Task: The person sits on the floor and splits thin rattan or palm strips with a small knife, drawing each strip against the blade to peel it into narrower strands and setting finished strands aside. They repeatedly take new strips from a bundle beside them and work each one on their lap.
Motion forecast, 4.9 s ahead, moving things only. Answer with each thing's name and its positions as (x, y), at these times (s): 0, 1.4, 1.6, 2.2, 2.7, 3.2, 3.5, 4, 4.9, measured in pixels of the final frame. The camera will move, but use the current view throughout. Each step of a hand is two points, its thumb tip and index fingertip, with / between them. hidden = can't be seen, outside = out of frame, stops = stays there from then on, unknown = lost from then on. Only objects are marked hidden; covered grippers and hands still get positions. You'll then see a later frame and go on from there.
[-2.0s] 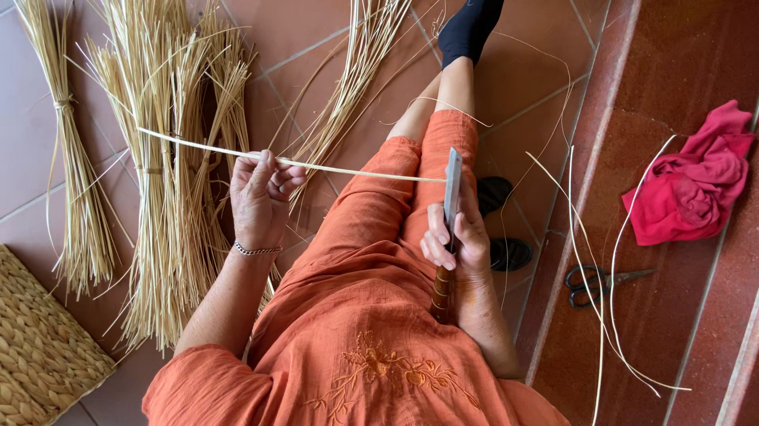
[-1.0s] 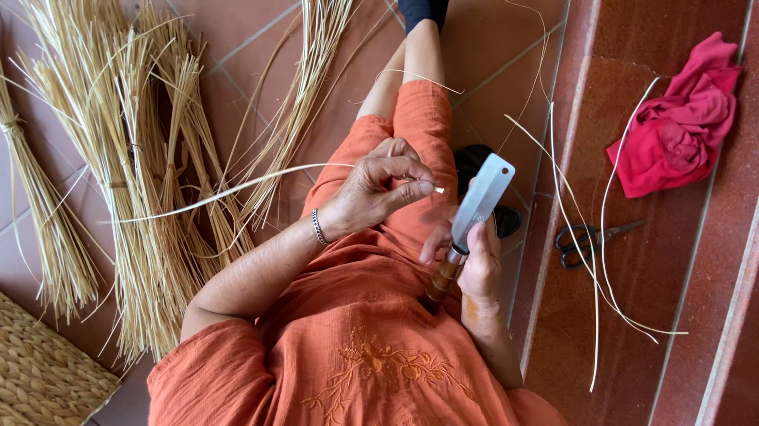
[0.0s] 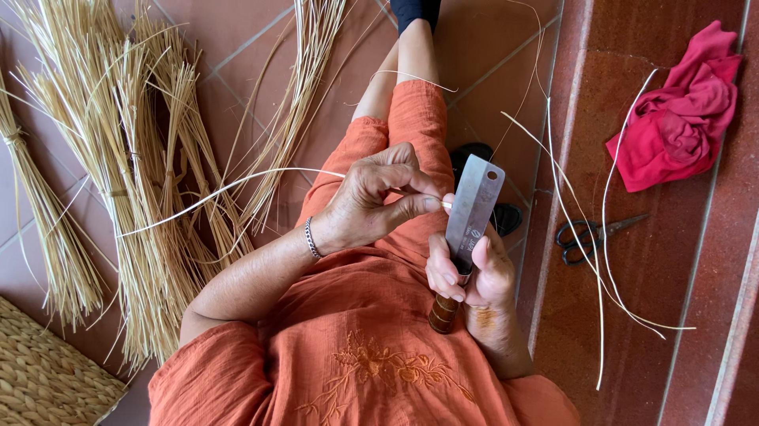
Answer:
long pale rattan strip: (282, 169) (288, 179) (290, 171) (289, 164) (289, 163) (289, 164) (290, 166) (292, 184) (293, 170)
left hand: (436, 208)/(439, 198) (441, 224)/(444, 218) (440, 222)/(445, 217) (438, 224)/(442, 217) (439, 223)/(439, 218) stops
right hand: (491, 242)/(448, 198) (498, 254)/(450, 213) (501, 255)/(451, 215) (496, 254)/(449, 214) (491, 255)/(446, 213) (490, 253)/(445, 214) (487, 253)/(445, 214) (495, 247)/(448, 208) (494, 246)/(446, 212)

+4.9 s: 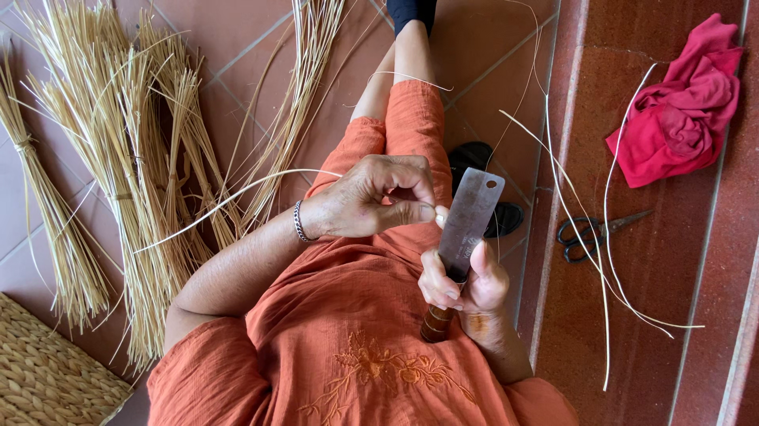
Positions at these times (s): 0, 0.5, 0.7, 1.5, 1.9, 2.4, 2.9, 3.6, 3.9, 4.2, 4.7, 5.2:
knife with wooden handle: (460, 244) (459, 242) (456, 242) (453, 242) (455, 240) (449, 243) (448, 243) (452, 239) (450, 238) (448, 237) (445, 232) (475, 228)
long pale rattan strip: (287, 172) (287, 164) (286, 165) (285, 170) (290, 171) (285, 146) (281, 153) (287, 169) (287, 168) (285, 171) (285, 175) (318, 188)
left hand: (430, 221)/(427, 215) (432, 220)/(428, 214) (431, 220)/(430, 214) (427, 223)/(425, 218) (425, 215)/(427, 208) (422, 216)/(413, 210) (426, 218)/(413, 212) (421, 219)/(416, 212) (423, 219)/(409, 213) (422, 215)/(409, 211) (427, 213)/(412, 209) (461, 219)/(437, 202)
right hand: (489, 244)/(440, 211) (488, 241)/(442, 210) (485, 241)/(440, 210) (479, 247)/(437, 217) (483, 238)/(439, 209) (474, 234)/(432, 228) (473, 230)/(429, 233) (476, 231)/(433, 219) (476, 226)/(432, 222) (472, 221)/(429, 212) (473, 216)/(433, 220) (499, 220)/(468, 216)

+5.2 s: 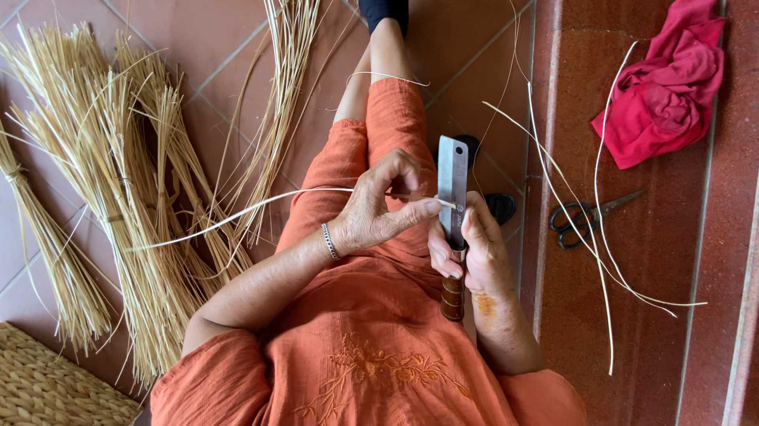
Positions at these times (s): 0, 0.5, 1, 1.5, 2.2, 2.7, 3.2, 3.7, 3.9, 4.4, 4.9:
knife with wooden handle: (452, 220) (451, 222) (464, 219) (482, 215) (466, 318) (506, 279) (545, 241) (539, 181) (524, 171) (519, 155) (500, 148)
long pale rattan strip: (291, 193) (303, 185) (302, 198) (314, 208) (319, 253) (318, 276) (415, 289) (410, 243) (402, 231) (412, 215) (376, 195)
left hand: (437, 212)/(413, 197) (445, 213)/(419, 214) (424, 213)/(420, 217) (420, 201)/(428, 187) (391, 309)/(411, 303) (405, 349)/(412, 338) (408, 291)/(405, 277) (390, 243)/(387, 241) (386, 230)/(383, 227) (365, 211)/(354, 214) (364, 188)/(352, 190)
right hand: (475, 210)/(445, 208) (473, 210)/(446, 215) (488, 203)/(449, 202) (510, 199)/(465, 190) (515, 321)/(453, 320) (517, 368)/(458, 376) (567, 260)/(501, 229) (563, 185)/(514, 158) (550, 163)/(505, 147) (549, 140)/(511, 126) (528, 125)/(496, 115)

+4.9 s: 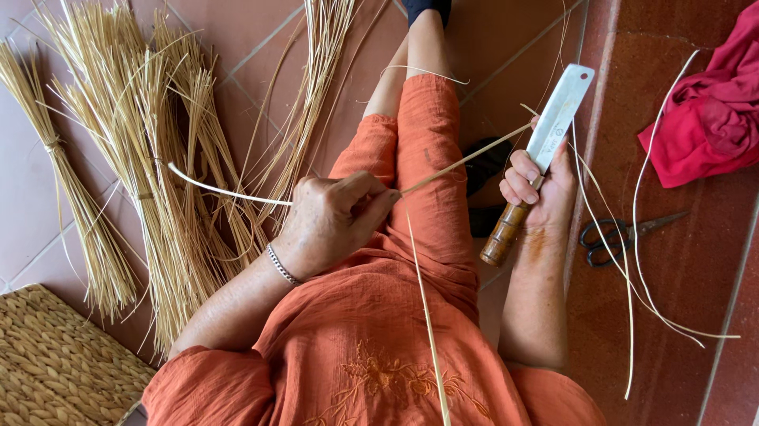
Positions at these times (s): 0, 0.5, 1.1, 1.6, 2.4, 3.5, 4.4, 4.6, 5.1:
knife with wooden handle: (540, 160) (455, 203) (464, 186) (467, 160) (468, 147) (444, 179) (416, 388) (482, 343) (538, 233)
long pale rattan strip: (403, 201) (430, 190) (433, 185) (412, 168) (378, 164) (530, 174) (369, 366) (427, 326) (438, 266)
left hand: (393, 197)/(381, 197) (416, 188)/(394, 179) (406, 174)/(403, 169) (394, 154)/(395, 147) (375, 135)/(376, 131) (409, 166)/(399, 158) unknown
right hand: (573, 138)/(539, 124) (484, 206)/(436, 176) (493, 176)/(441, 163) (493, 133)/(446, 127) (483, 90)/(439, 90) (473, 162)/(417, 154) (475, 401)/(403, 373) (519, 340)/(455, 327) (573, 251)/(497, 220)

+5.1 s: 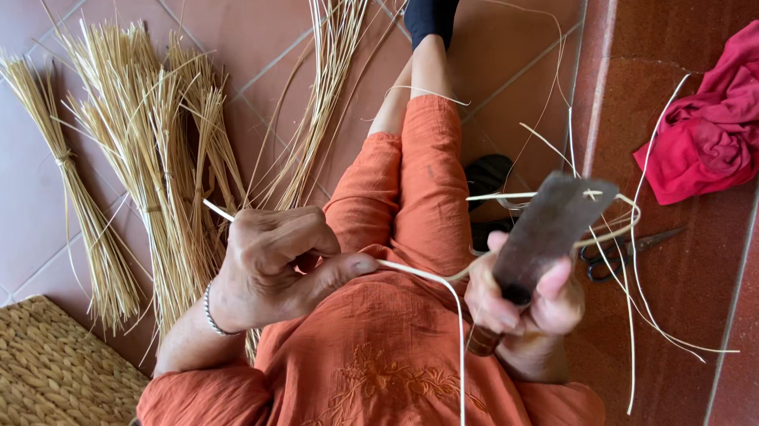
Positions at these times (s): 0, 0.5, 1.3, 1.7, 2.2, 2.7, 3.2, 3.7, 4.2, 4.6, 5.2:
knife with wooden handle: (536, 248) (511, 186) (550, 174) (437, 210) (454, 171) (447, 161) (452, 156) (452, 153) (447, 150) (458, 145) (421, 193)
long pale rattan strip: (439, 279) (413, 240) (405, 209) (420, 221) (416, 214) (409, 216) (388, 221) (388, 213) (390, 218) (392, 216) (587, 78)
left hand: (361, 271)/(319, 274) (393, 237)/(350, 246) (380, 199)/(361, 201) (389, 208)/(368, 206) (364, 184)/(361, 179) (366, 176)/(365, 173) (366, 175)/(354, 174) (365, 165)/(365, 158) (365, 170)/(370, 165) (355, 189)/(350, 188) (330, 160)/(334, 153)
right hand: (570, 266)/(496, 235) (548, 185)/(488, 166) (559, 185)/(495, 143) (465, 211)/(413, 196) (482, 149)/(433, 147) (467, 127)/(426, 133) (465, 108)/(426, 114) (459, 94)/(423, 105) (450, 86)/(415, 99) (462, 80)/(426, 92) (420, 161)/(401, 158)

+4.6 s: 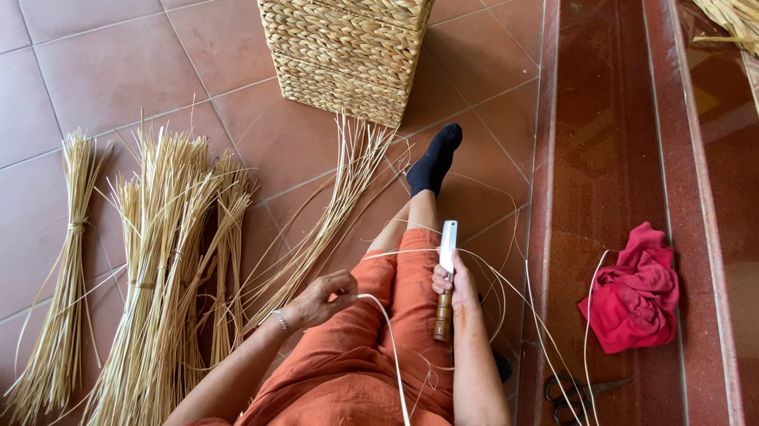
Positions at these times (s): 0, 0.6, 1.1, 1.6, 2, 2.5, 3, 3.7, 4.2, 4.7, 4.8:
knife with wooden handle: (446, 276) (414, 310) (439, 314) (472, 309) (549, 327) (442, 327) (389, 328) (447, 327) (455, 326) (439, 331) (438, 331)
long pale rattan strip: (389, 325) (534, 245) (461, 246) (444, 264) (429, 254) (431, 286) (446, 287) (456, 292) (469, 267) (465, 286) (470, 282)
left hand: (363, 297)/(358, 295) (346, 270)/(349, 266) (358, 313)/(362, 310) (329, 340)/(334, 336) (311, 316)/(316, 313) (326, 337)/(330, 331) (357, 346)/(362, 328) (358, 321)/(363, 324) (361, 324)/(367, 326) stops
right hand: (452, 231)/(426, 234) (417, 283)/(400, 279) (447, 303)/(444, 274) (477, 281)/(490, 260) (552, 306)/(565, 292) (452, 317)/(435, 288) (397, 332)/(385, 306) (461, 329)/(446, 285) (466, 326)/(455, 287) (453, 335)/(441, 289) (450, 336)/(442, 290)

